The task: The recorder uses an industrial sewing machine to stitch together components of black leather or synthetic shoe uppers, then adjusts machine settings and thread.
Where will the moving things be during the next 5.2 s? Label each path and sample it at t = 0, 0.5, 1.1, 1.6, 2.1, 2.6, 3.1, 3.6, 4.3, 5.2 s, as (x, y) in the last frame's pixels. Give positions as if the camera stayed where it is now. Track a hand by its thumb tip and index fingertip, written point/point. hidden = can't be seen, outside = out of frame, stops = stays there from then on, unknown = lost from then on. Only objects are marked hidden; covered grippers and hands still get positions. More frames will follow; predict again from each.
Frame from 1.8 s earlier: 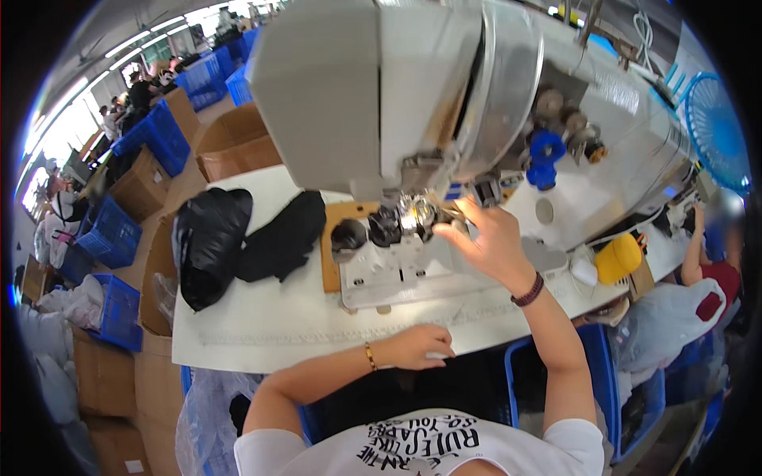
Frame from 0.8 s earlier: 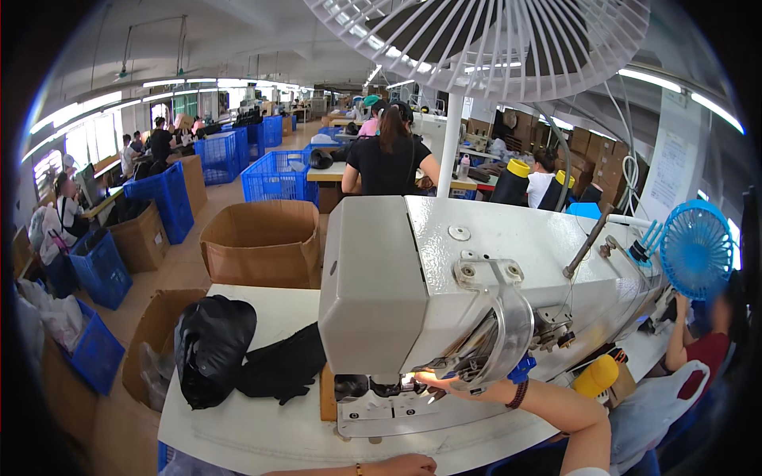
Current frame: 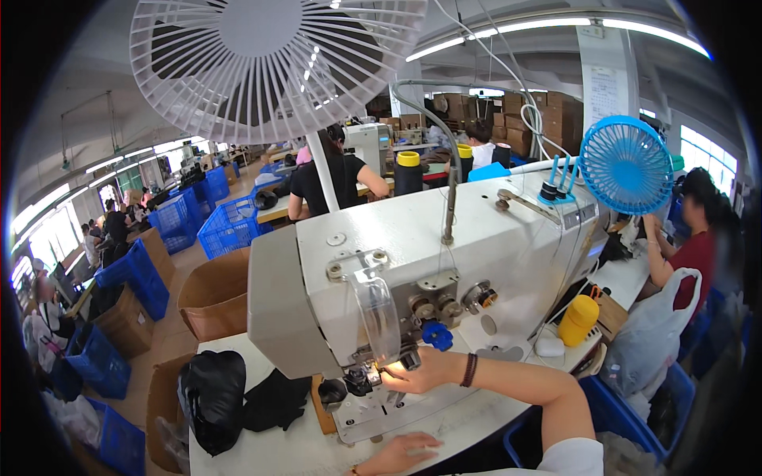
metal thread snips: hidden (434, 427) (500, 330) (449, 442) (443, 422) (449, 400) (489, 358) (533, 333) (514, 321) (540, 296)
empty gold bobbin: hidden (418, 414) (432, 420) (434, 388) (443, 377) (459, 359) (477, 337) (499, 307) (481, 297) (477, 297)
gold bobbin wound with black thread: (487, 297) (487, 297) (486, 297) (467, 393) hidden hidden hidden hidden hidden hidden
left hand: (426, 455)/(435, 446) (410, 402)/(428, 395) (425, 409)/(436, 432) (425, 383)/(445, 390) (431, 371)/(449, 373) (430, 384)/(436, 381) (443, 400)/(450, 401) (441, 415)/(449, 420) (440, 431)/(447, 434) (430, 441)/(435, 442)
right hand: (399, 375)/(388, 372) (425, 429)/(425, 413) (475, 318)/(485, 294) (456, 421)/(456, 409) (457, 410)/(456, 400) (456, 398)/(455, 385) (485, 349)/(500, 320) (488, 322)/(505, 291) (472, 311)/(489, 281) (497, 290)/(494, 284)

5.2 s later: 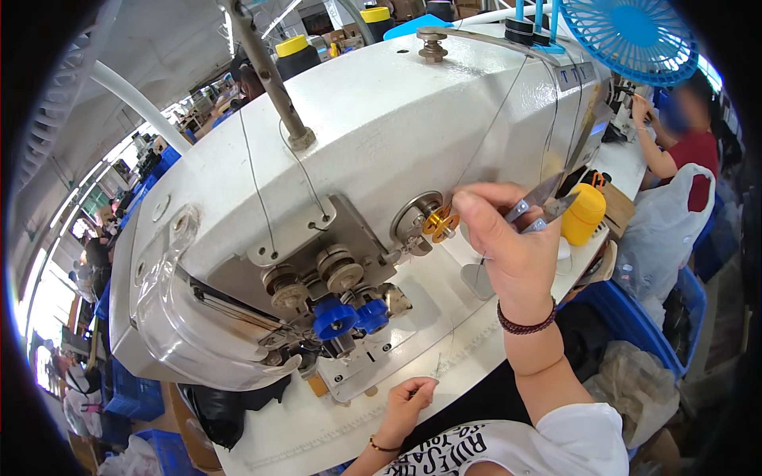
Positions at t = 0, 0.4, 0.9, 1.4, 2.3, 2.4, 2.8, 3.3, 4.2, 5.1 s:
metal thread snips: (538, 206) (474, 278) (517, 218) (498, 260) (567, 217) (537, 259) (571, 219) (535, 269) (545, 213) (610, 151)
left hand: (430, 385)/(436, 384) (419, 387)/(425, 387) (416, 382)/(422, 383) (419, 368)/(425, 365) (398, 359)/(404, 359) (396, 358)/(402, 357) (396, 359)/(403, 357) (386, 356)/(393, 351) (365, 366)/(372, 361) (294, 447)/(304, 435)
right hand: (462, 204)/(456, 192) (414, 260)/(418, 250) (441, 218)/(449, 220) (439, 237)/(446, 237) (529, 196)/(541, 174) (512, 237)/(525, 216) (527, 202)/(536, 200) (481, 229)/(484, 242) (521, 176)/(530, 185) (544, 133)/(527, 106)

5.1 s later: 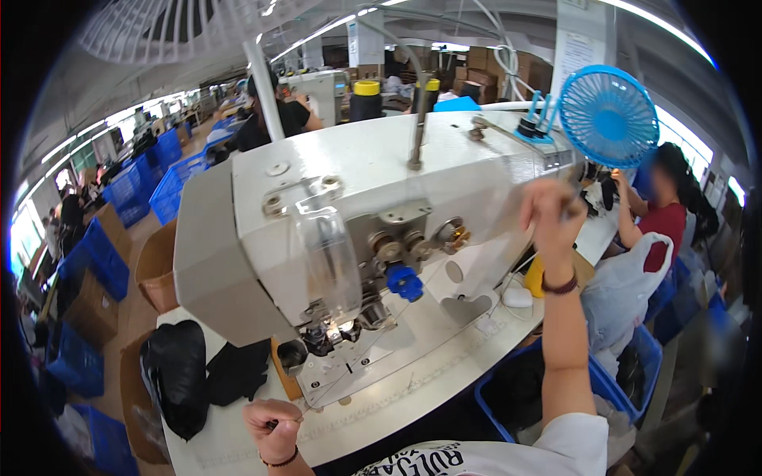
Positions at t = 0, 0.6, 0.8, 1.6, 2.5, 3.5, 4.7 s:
metal thread snips: (569, 208) (538, 224) (526, 230) (405, 394) (452, 351) (415, 327) (397, 349)
gold bobbin wound with black thread: hidden hidden hidden (366, 408) (364, 376) (394, 388) (348, 364)
left hand: (288, 428)/(294, 421) (282, 445)/(275, 440) (281, 441)/(272, 439) (382, 408)/(387, 396) (360, 380)/(362, 364) (392, 393)/(393, 379) (348, 369)/(355, 356)
right hand: (529, 194)/(522, 176) (542, 44)/(524, 51) (497, 259)/(511, 203) (384, 414)/(373, 398) (411, 364)/(417, 364) (393, 336)/(408, 331) (384, 348)/(383, 347)

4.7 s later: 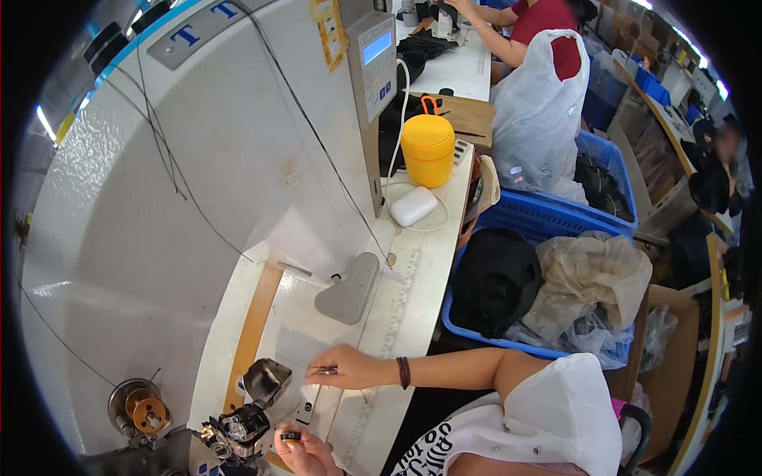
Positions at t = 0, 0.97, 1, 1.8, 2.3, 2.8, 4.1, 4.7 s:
metal thread snips: (325, 370) (358, 443) (356, 444) (270, 402) (268, 405) (265, 408) hidden hidden
gold bobbin wound with black thread: (290, 437) (333, 473) (332, 474) (276, 439) (244, 414) stops
left hand: (291, 450)/(286, 430) (344, 475)/(321, 464) outside/(321, 467) (326, 413)/(329, 404) (331, 427)/(330, 419) outside outside (230, 458)/(220, 453)
right hand: (311, 383)/(312, 379) outside/(331, 473) outside (263, 405)/(246, 406) (282, 382)/(256, 376) (276, 432)/(261, 397) (321, 369)/(304, 355) (228, 384)/(213, 370)

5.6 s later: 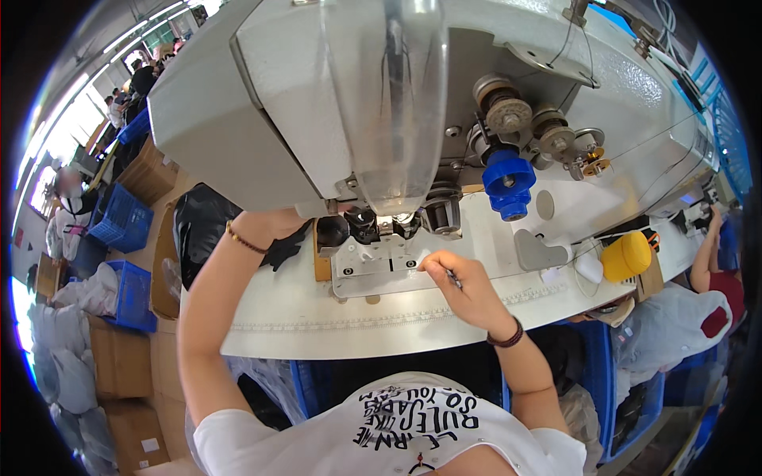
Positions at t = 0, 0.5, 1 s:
metal thread snips: (452, 277) (411, 316) (491, 304)
left hand: (336, 206)/(343, 194) (385, 308)/(416, 298) (417, 296)/(431, 286)
right hand: (428, 275)/(423, 266) (403, 323)/(398, 296) (470, 304)/(482, 262)

